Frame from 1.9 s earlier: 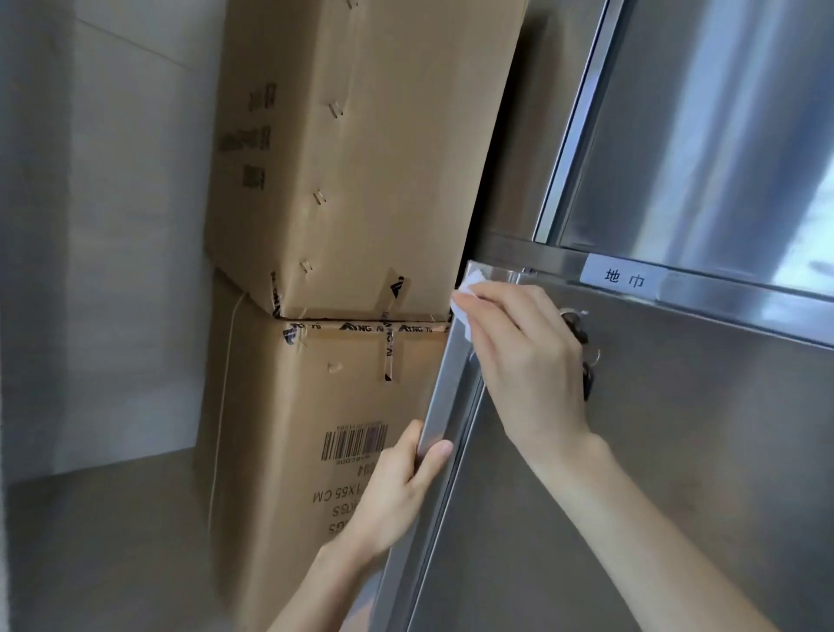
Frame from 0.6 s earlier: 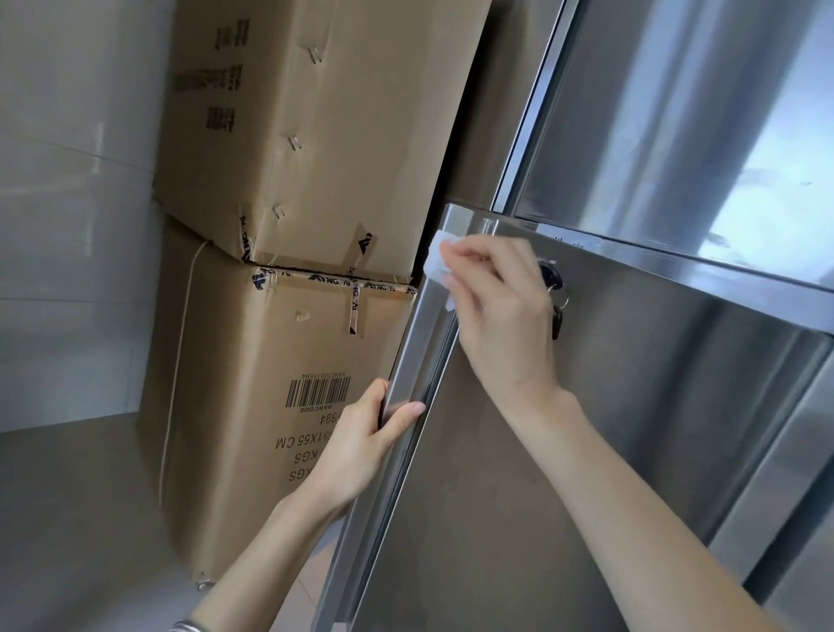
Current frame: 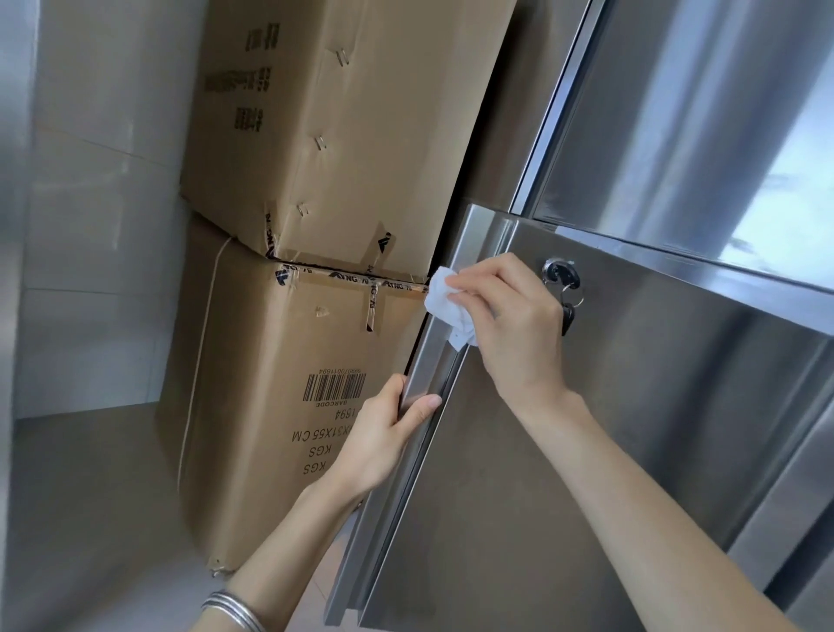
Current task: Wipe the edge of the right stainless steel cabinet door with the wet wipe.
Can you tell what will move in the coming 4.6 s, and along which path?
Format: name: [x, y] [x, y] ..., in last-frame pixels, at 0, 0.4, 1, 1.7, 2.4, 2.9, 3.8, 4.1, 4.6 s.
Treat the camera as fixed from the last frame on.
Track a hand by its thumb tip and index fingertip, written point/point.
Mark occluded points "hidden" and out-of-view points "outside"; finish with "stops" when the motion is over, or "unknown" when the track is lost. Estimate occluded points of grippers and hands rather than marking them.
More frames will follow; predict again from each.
white wet wipe: [448, 304] [460, 315] [484, 232] [417, 421] [445, 368] [422, 412] [377, 514] [375, 533] [342, 615]
hinged steel cabinet door with key: [567, 437] [577, 439] [578, 443] [576, 438] [577, 436] [563, 428] [544, 436] stops
left hand: [438, 393]/[398, 409] [440, 402]/[405, 414] [455, 442]/[423, 411] [428, 487]/[420, 437] [419, 443]/[424, 401] [417, 377]/[400, 411] [410, 406]/[390, 435] [409, 406]/[396, 433] [416, 409]/[396, 425]
right hand: [465, 286]/[457, 286] [477, 299]/[470, 297] [493, 214]/[487, 224] [430, 415]/[420, 410] [462, 349]/[445, 344] [432, 403]/[420, 399] [397, 505]/[385, 497] [390, 524]/[376, 525] [351, 619]/[341, 613]

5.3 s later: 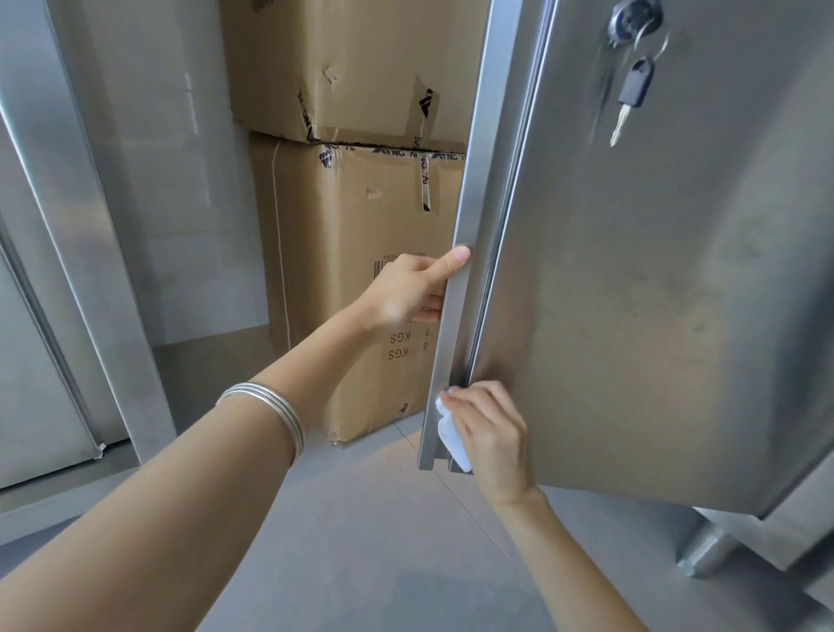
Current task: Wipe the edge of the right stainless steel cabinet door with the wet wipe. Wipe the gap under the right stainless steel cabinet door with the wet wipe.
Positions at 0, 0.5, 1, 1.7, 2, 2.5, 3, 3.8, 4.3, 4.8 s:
white wet wipe: [451, 433] [632, 378] [731, 399] [724, 342] outside hidden hidden hidden hidden hidden
hinged steel cabinet door with key: [652, 254] [692, 253] [697, 253] [748, 241] [826, 84] [826, 84] hidden hidden hidden hidden
left hand: [470, 247]/[462, 276] [544, 312]/[558, 279] [617, 353]/[648, 306] [612, 326]/[662, 290] [704, 144]/[690, 163] unknown
right hand: [468, 390]/[453, 396] [673, 363]/[645, 343] [768, 381]/[748, 361] [758, 321]/[735, 303] outside unknown

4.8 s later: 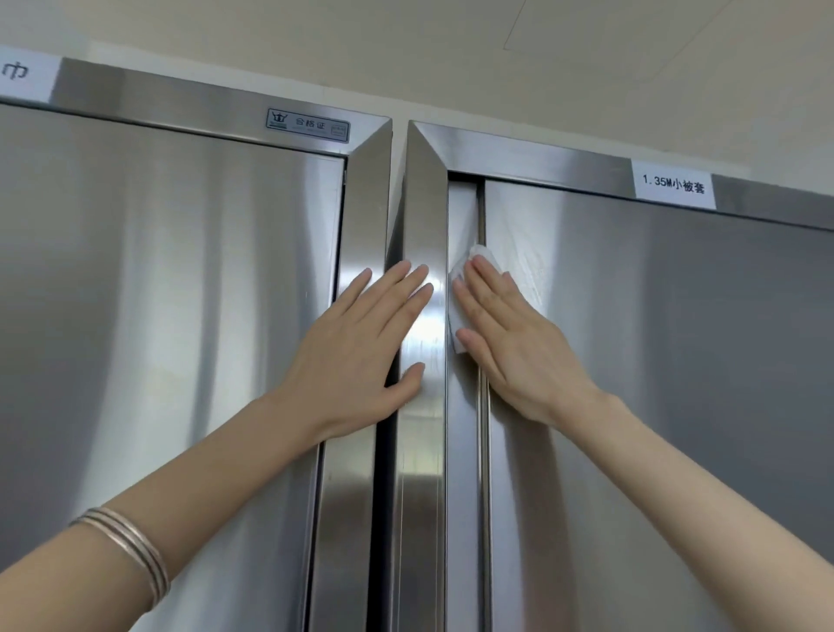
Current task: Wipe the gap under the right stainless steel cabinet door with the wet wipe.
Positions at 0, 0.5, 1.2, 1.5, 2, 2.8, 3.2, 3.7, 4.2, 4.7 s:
white wet wipe: [468, 289] [467, 265] [468, 239] [471, 223] [469, 380] [469, 560] outside outside [466, 612] outside
left hand: [418, 358]/[422, 287] [423, 357]/[421, 283] [424, 355]/[419, 281] [424, 369]/[421, 295] [419, 506]/[420, 417] [401, 626]/[408, 528] stops
right hand: [461, 322]/[461, 275] [475, 298]/[464, 257] [479, 277]/[458, 226] [471, 262]/[461, 221] [474, 426]/[466, 388] [480, 606]/[468, 559] outside outside/[458, 603] [486, 615]/[479, 610] outside

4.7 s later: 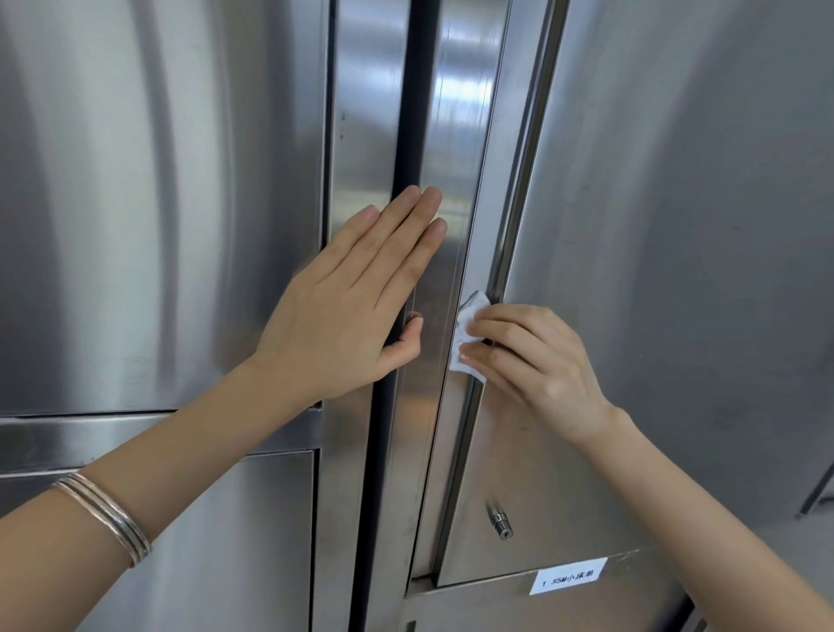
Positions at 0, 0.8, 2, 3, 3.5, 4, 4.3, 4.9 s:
white wet wipe: [469, 335] [470, 344] [451, 439] [424, 592] [654, 552] outside outside outside
left hand: [416, 293]/[434, 202] [417, 293]/[433, 202] [429, 401]/[442, 370] [424, 400]/[429, 381] [594, 437]/[593, 427] outside outside outside
right hand: [473, 341]/[477, 338] [470, 354]/[471, 351] [446, 452]/[448, 455] [435, 586]/[439, 594] [680, 544]/[682, 554] outside outside outside

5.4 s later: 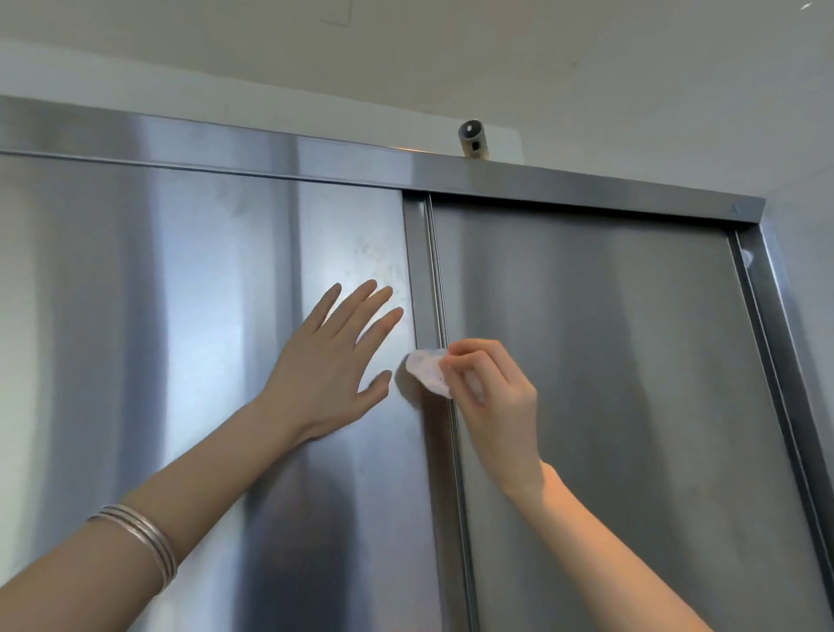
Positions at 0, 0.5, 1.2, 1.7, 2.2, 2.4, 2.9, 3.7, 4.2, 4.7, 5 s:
white wet wipe: [434, 371] [434, 403] [438, 366] [437, 338] [435, 253] [431, 264] [428, 200] [447, 461] [455, 538] [455, 541] [461, 614]
left hand: [386, 366]/[387, 314] [386, 360]/[389, 304] [386, 361]/[389, 305] [371, 343]/[381, 298] [366, 337]/[369, 286] [363, 337]/[368, 288] [378, 346]/[348, 272] [387, 459]/[389, 385] [392, 531]/[396, 455] stops
right hand: [457, 363]/[458, 369] [443, 420]/[433, 385] [416, 399]/[424, 351] [391, 396]/[422, 334] [383, 281]/[412, 238] [393, 307]/[412, 259] [388, 231]/[409, 188] [421, 516]/[436, 458] [433, 590]/[446, 531] [436, 594]/[447, 538] outside/[453, 610]

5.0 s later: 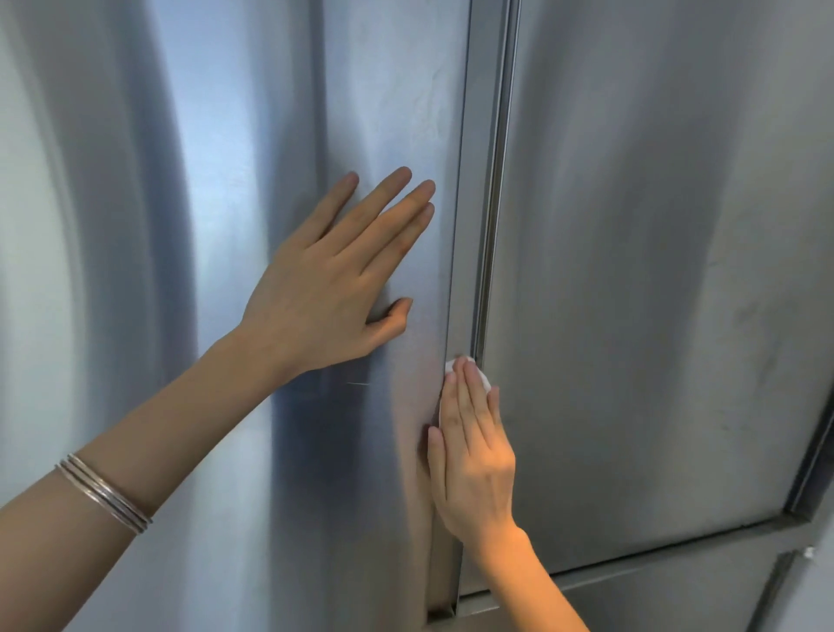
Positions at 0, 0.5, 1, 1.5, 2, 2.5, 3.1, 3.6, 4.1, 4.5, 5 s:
white wet wipe: [467, 373] [463, 443] [456, 552] outside outside [719, 611] outside outside [801, 383] [814, 307] [774, 222]
sliding steel cabinet door: [658, 267] [658, 267] [658, 267] [658, 267] [658, 267] [658, 267] [787, 305] [740, 289] [647, 293] [666, 260] [641, 187]
left hand: [402, 276]/[420, 194] [404, 446]/[439, 390] [401, 448]/[440, 394] [380, 488]/[421, 435] [386, 496]/[423, 441] [644, 528]/[669, 494] [731, 435]/[772, 366] [697, 424]/[750, 356] [643, 419]/[684, 360] [714, 339]/[732, 284] [720, 235]/[740, 171]
right hand: [443, 412]/[459, 369] [446, 485]/[453, 440] [436, 593]/[441, 547] outside outside [739, 604]/[754, 603] outside outside [818, 367]/outside [833, 289]/outside [767, 239]/[770, 212]

